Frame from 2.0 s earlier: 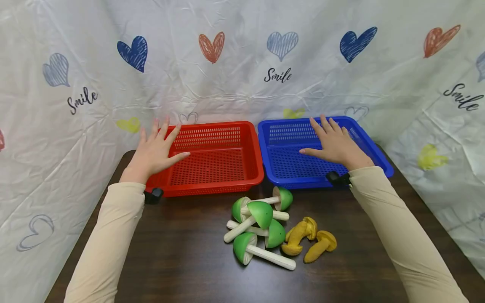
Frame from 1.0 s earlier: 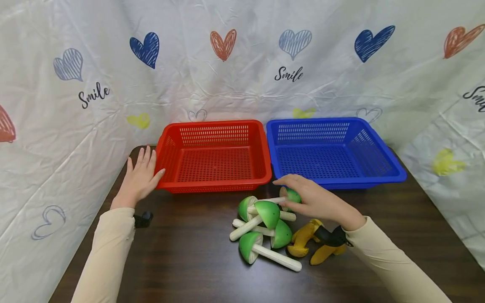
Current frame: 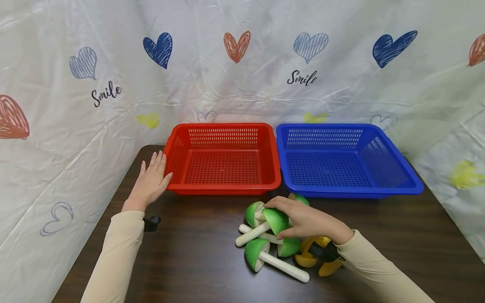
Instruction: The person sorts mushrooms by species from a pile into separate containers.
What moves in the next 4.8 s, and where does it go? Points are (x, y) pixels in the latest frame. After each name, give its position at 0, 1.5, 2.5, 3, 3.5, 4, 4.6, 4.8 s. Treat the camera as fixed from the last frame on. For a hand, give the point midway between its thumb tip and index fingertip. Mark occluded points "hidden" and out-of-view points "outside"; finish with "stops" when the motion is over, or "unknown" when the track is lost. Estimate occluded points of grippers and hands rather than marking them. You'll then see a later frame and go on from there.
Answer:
green-capped mushroom with white stem: (267, 226) (268, 214) (261, 195) (255, 178) (247, 172) (243, 173) stops
right hand: (276, 224) (278, 213) (275, 193) (269, 176) (260, 170) (256, 168) (251, 170) (251, 171)

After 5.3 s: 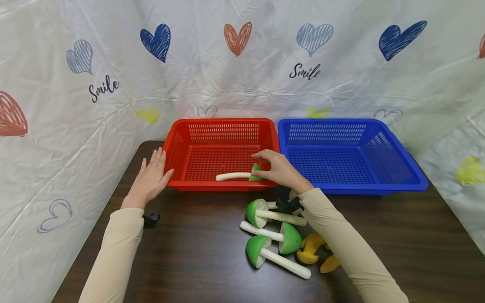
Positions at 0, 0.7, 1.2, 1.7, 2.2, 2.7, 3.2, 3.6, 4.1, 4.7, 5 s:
right hand: (257, 166) (274, 172) (295, 191) (306, 214) (304, 237) (307, 257) (303, 271) (300, 270) stops

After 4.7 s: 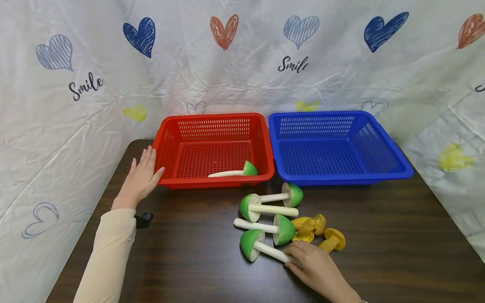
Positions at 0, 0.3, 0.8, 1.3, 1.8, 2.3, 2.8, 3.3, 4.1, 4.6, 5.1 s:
green-capped mushroom with white stem: (267, 249) (267, 249) (266, 250) (266, 250) (266, 250) (265, 251) (264, 249) (264, 243) (260, 231) (259, 221) (258, 214)
right hand: (292, 261) (292, 261) (292, 261) (290, 262) (290, 262) (289, 261) (290, 259) (290, 252) (288, 238) (288, 228) (288, 219)

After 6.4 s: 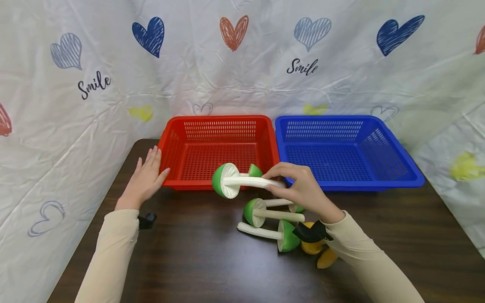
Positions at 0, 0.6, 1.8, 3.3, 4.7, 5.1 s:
green-capped mushroom with white stem: (243, 181) (236, 164) (227, 160) (235, 163) stops
right hand: (272, 184) (262, 166) (248, 159) (275, 179) (303, 232) (297, 236)

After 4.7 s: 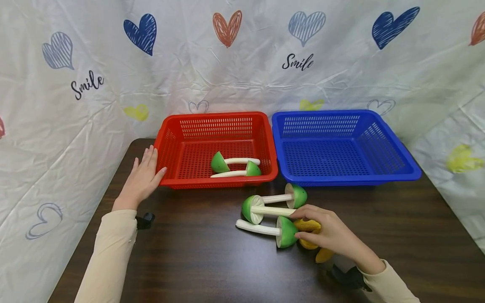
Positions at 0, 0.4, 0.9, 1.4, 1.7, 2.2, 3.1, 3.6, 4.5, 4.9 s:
right hand: (300, 229) (294, 232) (291, 232) (289, 232) stops

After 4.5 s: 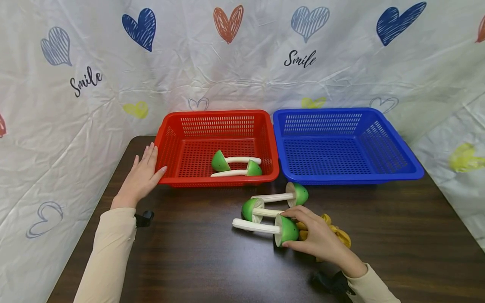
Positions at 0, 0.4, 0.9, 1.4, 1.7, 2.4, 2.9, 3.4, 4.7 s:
green-capped mushroom with white stem: (271, 229) (271, 228) (271, 224) (271, 219) (270, 216) (269, 202) (267, 193) (262, 188) (250, 158)
right hand: (289, 232) (289, 230) (290, 227) (290, 222) (290, 218) (290, 204) (288, 197) (283, 191) (268, 158)

